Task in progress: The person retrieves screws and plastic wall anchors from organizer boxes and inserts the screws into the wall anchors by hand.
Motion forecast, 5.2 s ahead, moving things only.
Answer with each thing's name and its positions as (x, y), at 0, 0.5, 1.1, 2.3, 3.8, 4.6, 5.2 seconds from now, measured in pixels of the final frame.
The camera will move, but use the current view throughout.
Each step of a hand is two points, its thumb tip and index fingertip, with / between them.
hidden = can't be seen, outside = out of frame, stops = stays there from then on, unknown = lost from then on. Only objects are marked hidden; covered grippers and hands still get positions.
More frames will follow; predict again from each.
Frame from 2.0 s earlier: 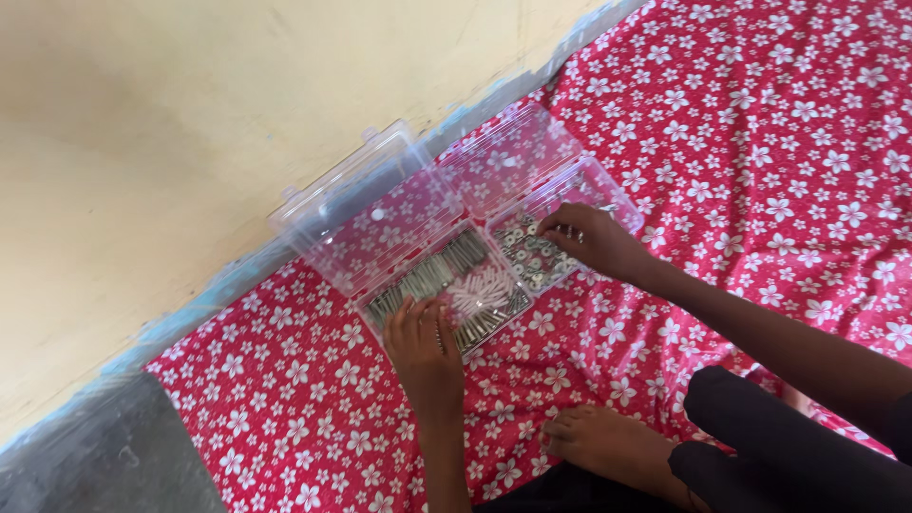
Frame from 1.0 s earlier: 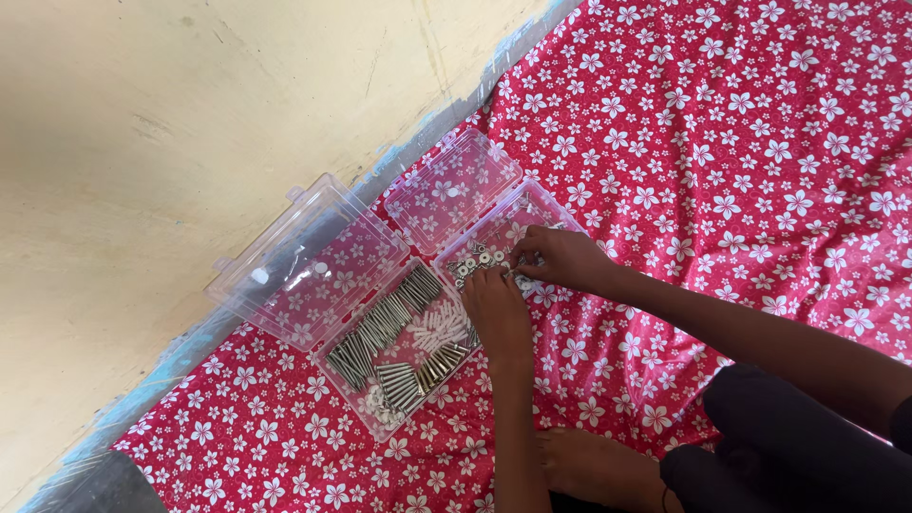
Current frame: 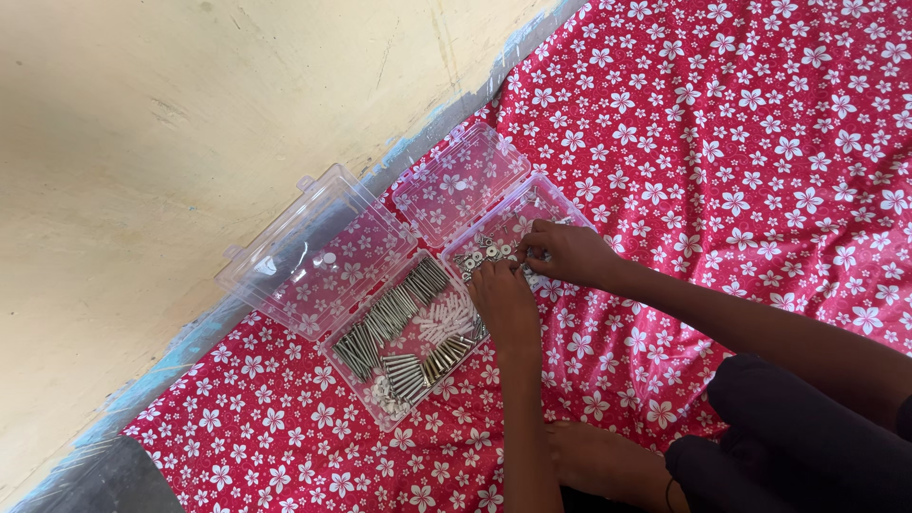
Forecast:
small white plastic anchor with screw: hidden hidden (503, 254) (445, 328) hidden hidden hidden
left hand: (520, 269)/(511, 264) (518, 265)/(512, 258) (499, 262)/(494, 251) (447, 348)/(432, 334) (360, 414)/(349, 403) (370, 385)/(367, 367) (498, 319)/(496, 296)
right hand: (526, 262)/(526, 254) (526, 262)/(525, 254) (516, 262)/(514, 250) (462, 319)/(455, 311) (364, 401)/(362, 391) (391, 382)/(383, 366) (514, 276)/(506, 269)

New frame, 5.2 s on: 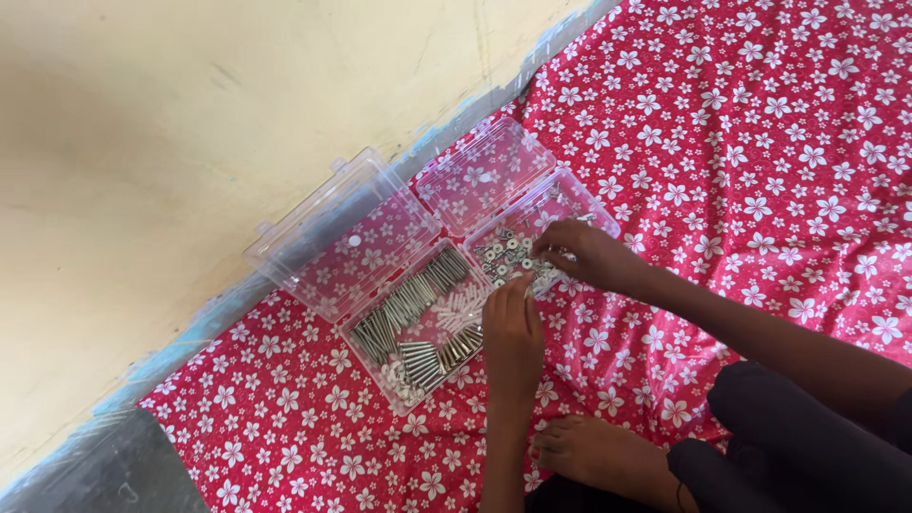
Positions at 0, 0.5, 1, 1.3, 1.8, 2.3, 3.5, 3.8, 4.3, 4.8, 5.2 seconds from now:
small white plastic anchor with screw: hidden hidden hidden (537, 245) (526, 250) (519, 279) (464, 341) (430, 351) hidden hidden hidden
left hand: (530, 298)/(528, 276) (546, 257)/(538, 248) (543, 253)/(537, 245) (534, 248)/(532, 243) (521, 254)/(525, 247) (515, 289)/(515, 279) (464, 353)/(455, 338) (430, 365)/(419, 353) (389, 381)/(382, 371) (365, 383)/(366, 375) (368, 382)/(367, 372)
right hand: (543, 262)/(535, 255) (555, 257)/(548, 250) (554, 253)/(550, 245) (548, 249)/(544, 244) (543, 251)/(539, 254) (528, 276)/(523, 279) (481, 337)/(471, 331) (448, 342)/(443, 343) (401, 371)/(400, 357) (388, 379)/(389, 371) (389, 386)/(388, 373)

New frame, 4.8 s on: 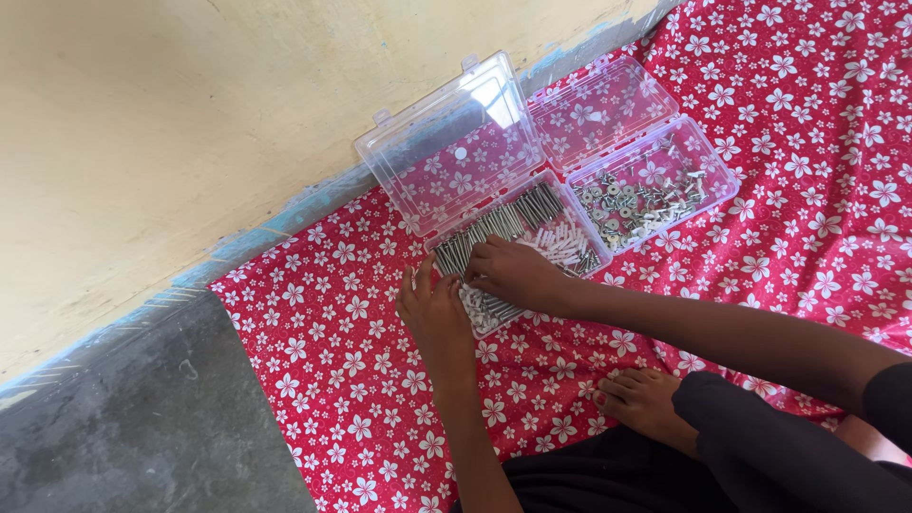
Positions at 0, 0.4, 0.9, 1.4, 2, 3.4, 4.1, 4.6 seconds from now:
small white plastic anchor with screw: hidden hidden hidden hidden hidden hidden (615, 236) (574, 264)
left hand: (456, 284)/(454, 278) (458, 283)/(455, 277) (527, 278)/(519, 257) (650, 234)/(647, 213) (659, 198)/(648, 195) (662, 190)/(656, 187) (616, 236)/(607, 236) (568, 266)/(571, 269)
right hand: (473, 287)/(474, 281) (471, 296)/(471, 284) (537, 282)/(527, 265) (666, 212)/(660, 200) (662, 199)/(659, 194) (664, 199)/(665, 193) (619, 243)/(615, 231) (591, 268)/(583, 275)

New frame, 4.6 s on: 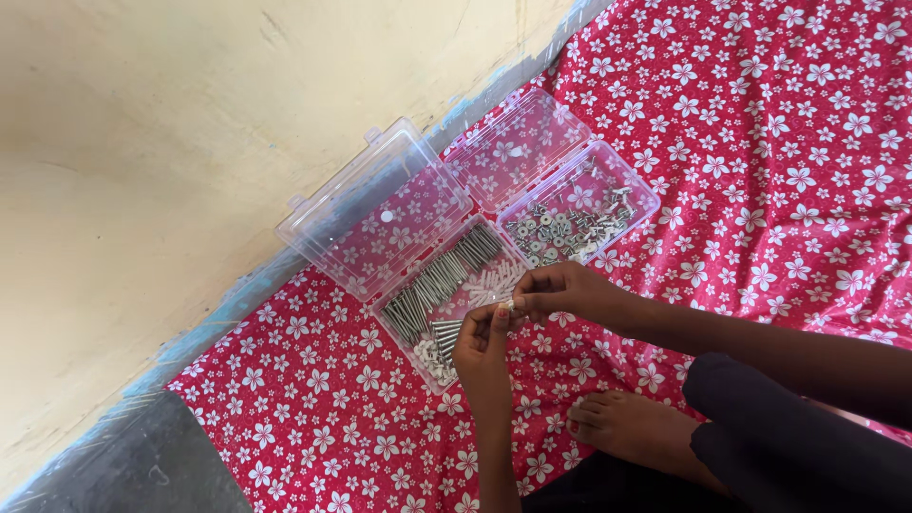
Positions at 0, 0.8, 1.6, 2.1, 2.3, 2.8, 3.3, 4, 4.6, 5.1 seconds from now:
small white plastic anchor with screw: (507, 304) (485, 318) (410, 332) hidden hidden hidden hidden hidden hidden hidden
left hand: (500, 308)/(507, 308) (484, 324)/(476, 314) (422, 347)/(402, 326) (413, 356)/(398, 332) (405, 354)/(395, 335) stops
right hand: (523, 305)/(519, 311) (505, 326)/(489, 311) (421, 340)/(413, 321) (423, 343)/(422, 333) (422, 346)/(419, 335) (419, 347)/(417, 334) (424, 346)/(421, 334) (424, 350)/(422, 338) (431, 360)/(422, 346) (439, 345)/(418, 339)

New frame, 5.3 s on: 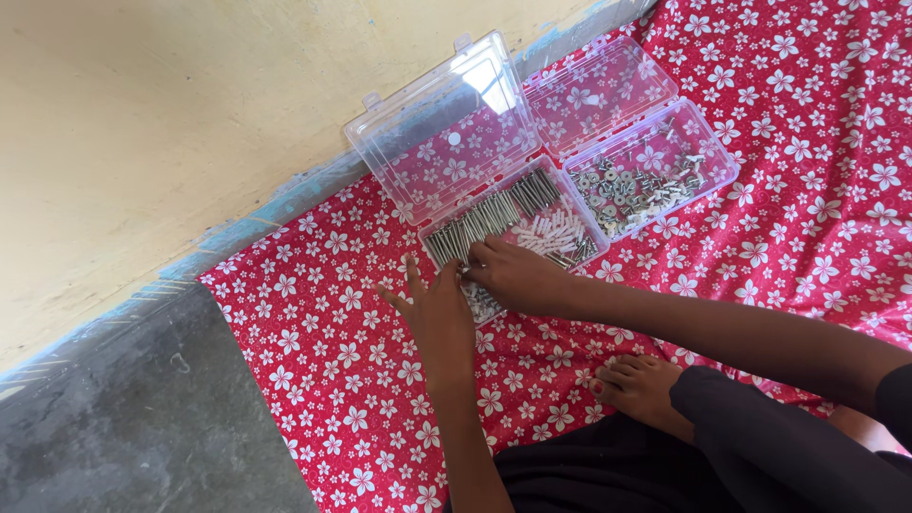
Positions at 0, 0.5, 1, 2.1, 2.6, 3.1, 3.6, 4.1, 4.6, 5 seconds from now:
left hand: (453, 279)/(453, 259) (453, 264)/(453, 251) stops
right hand: (484, 285)/(463, 277) (489, 275)/(464, 268) (490, 272)/(469, 269) (479, 300)/(474, 290) (472, 304)/(473, 289) (477, 285)/(474, 275) (470, 265)/(467, 257) (468, 272)/(464, 261) (479, 298)/(478, 286) (482, 306)/(481, 295)

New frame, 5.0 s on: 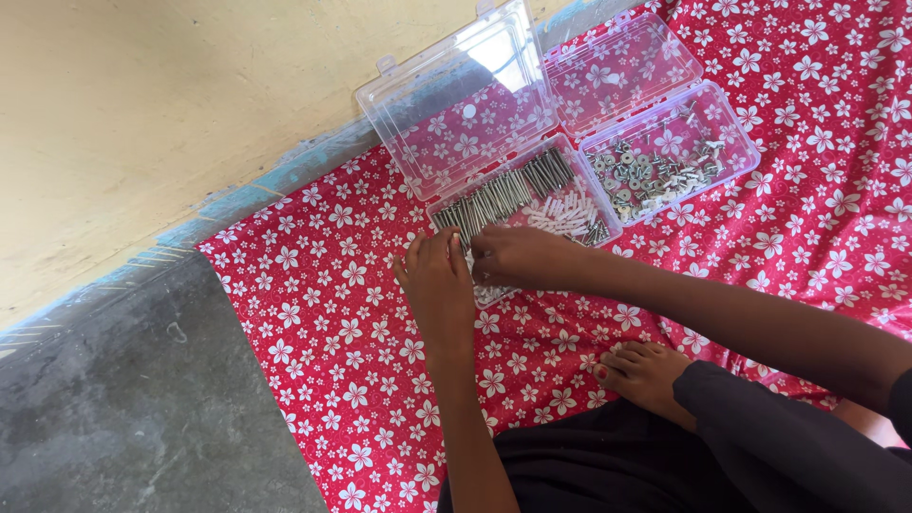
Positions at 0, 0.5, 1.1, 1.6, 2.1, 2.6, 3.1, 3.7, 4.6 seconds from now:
left hand: (457, 240)/(454, 233) (456, 239)/(454, 231) (458, 239)/(454, 232) (458, 239)/(454, 232) (481, 242)/(468, 229) (458, 243)/(451, 231) (467, 258)/(463, 235) stops
right hand: (488, 289)/(487, 277) (493, 294)/(485, 283) (498, 294)/(486, 279) (490, 285)/(497, 276) (487, 244)/(483, 230) (483, 234)/(484, 223) (480, 243)/(482, 235) (479, 247)/(487, 236) (495, 241)/(491, 231)

